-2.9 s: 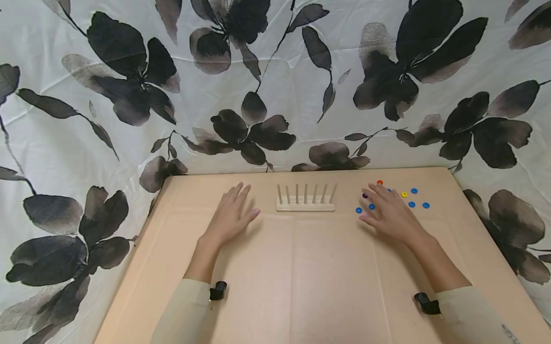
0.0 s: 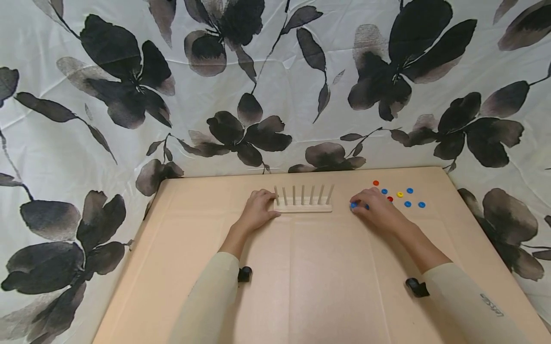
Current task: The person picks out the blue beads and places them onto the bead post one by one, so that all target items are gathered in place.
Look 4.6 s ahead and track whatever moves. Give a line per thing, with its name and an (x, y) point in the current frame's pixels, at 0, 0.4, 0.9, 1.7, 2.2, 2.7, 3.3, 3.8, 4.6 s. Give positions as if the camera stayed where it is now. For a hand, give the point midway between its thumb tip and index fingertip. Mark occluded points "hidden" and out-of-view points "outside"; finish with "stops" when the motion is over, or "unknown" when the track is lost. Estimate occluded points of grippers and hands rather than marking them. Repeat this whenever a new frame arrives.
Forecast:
blue bead: (353, 205) (351, 190) (335, 177) (300, 179) (282, 183) (274, 184) (276, 188) (275, 189) (278, 204)
right hand: (352, 207) (350, 191) (335, 177) (298, 181) (280, 184) (272, 186) (273, 190) (274, 190) (290, 182)

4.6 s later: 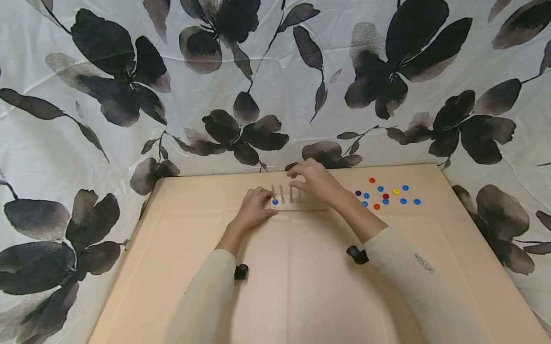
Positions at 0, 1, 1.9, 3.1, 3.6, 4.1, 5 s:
blue bead: (365, 204) (365, 204) (365, 204) (365, 199) (356, 188) (336, 176) (295, 173)
right hand: (287, 181) (356, 193) (363, 206) (364, 200) (355, 189) (334, 176) (293, 175)

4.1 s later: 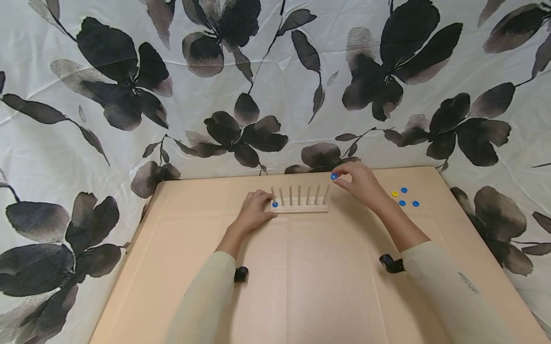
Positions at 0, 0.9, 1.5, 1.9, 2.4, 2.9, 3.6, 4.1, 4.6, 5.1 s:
blue bead: (334, 177) (294, 175) (273, 184) (271, 190) (272, 192) (273, 191) (275, 206) stops
right hand: (332, 177) (292, 177) (270, 186) (268, 193) (270, 194) (271, 193) (274, 191) (291, 184) (327, 185) (361, 189)

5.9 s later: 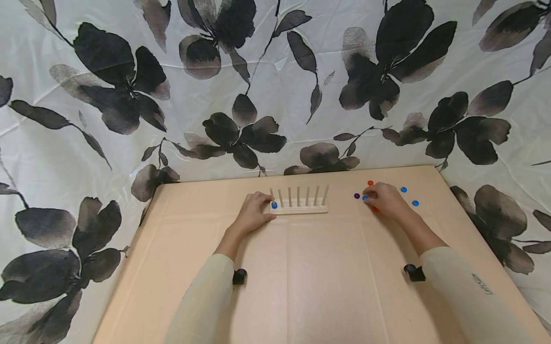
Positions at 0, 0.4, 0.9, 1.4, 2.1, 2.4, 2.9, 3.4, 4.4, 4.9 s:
blue bead: (365, 198) (365, 197) (367, 195) (366, 192) (345, 178) (332, 175) (302, 176) (281, 181) (269, 193) (272, 188)
right hand: (364, 198) (364, 198) (366, 197) (365, 194) (343, 181) (329, 178) (300, 178) (279, 182) (265, 195) (269, 189)

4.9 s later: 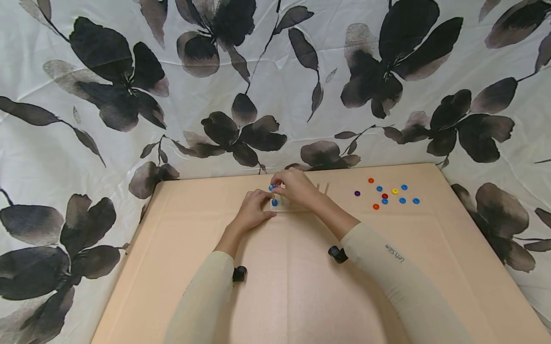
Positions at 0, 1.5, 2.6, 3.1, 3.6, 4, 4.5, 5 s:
blue bead: (272, 187) (272, 201) stops
blue bead: (385, 202) (385, 202) (385, 202) (385, 202) (382, 209) (382, 210) (382, 209) (371, 198)
right hand: (270, 189) (327, 187) (383, 204) (383, 209) (382, 212) (382, 213) (382, 212) (372, 202)

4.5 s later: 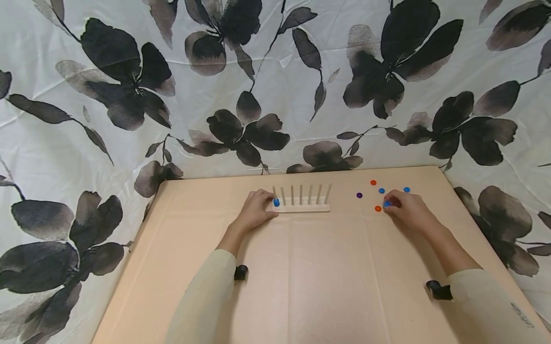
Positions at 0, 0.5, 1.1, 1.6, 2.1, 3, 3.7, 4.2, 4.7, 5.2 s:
blue bead: (387, 204) (377, 193) (349, 180) (324, 176) (296, 178) (273, 182) (274, 187) (276, 197) stops
right hand: (385, 207) (376, 197) (347, 184) (322, 179) (293, 181) (271, 185) (272, 188) (273, 187) (283, 180) (314, 173)

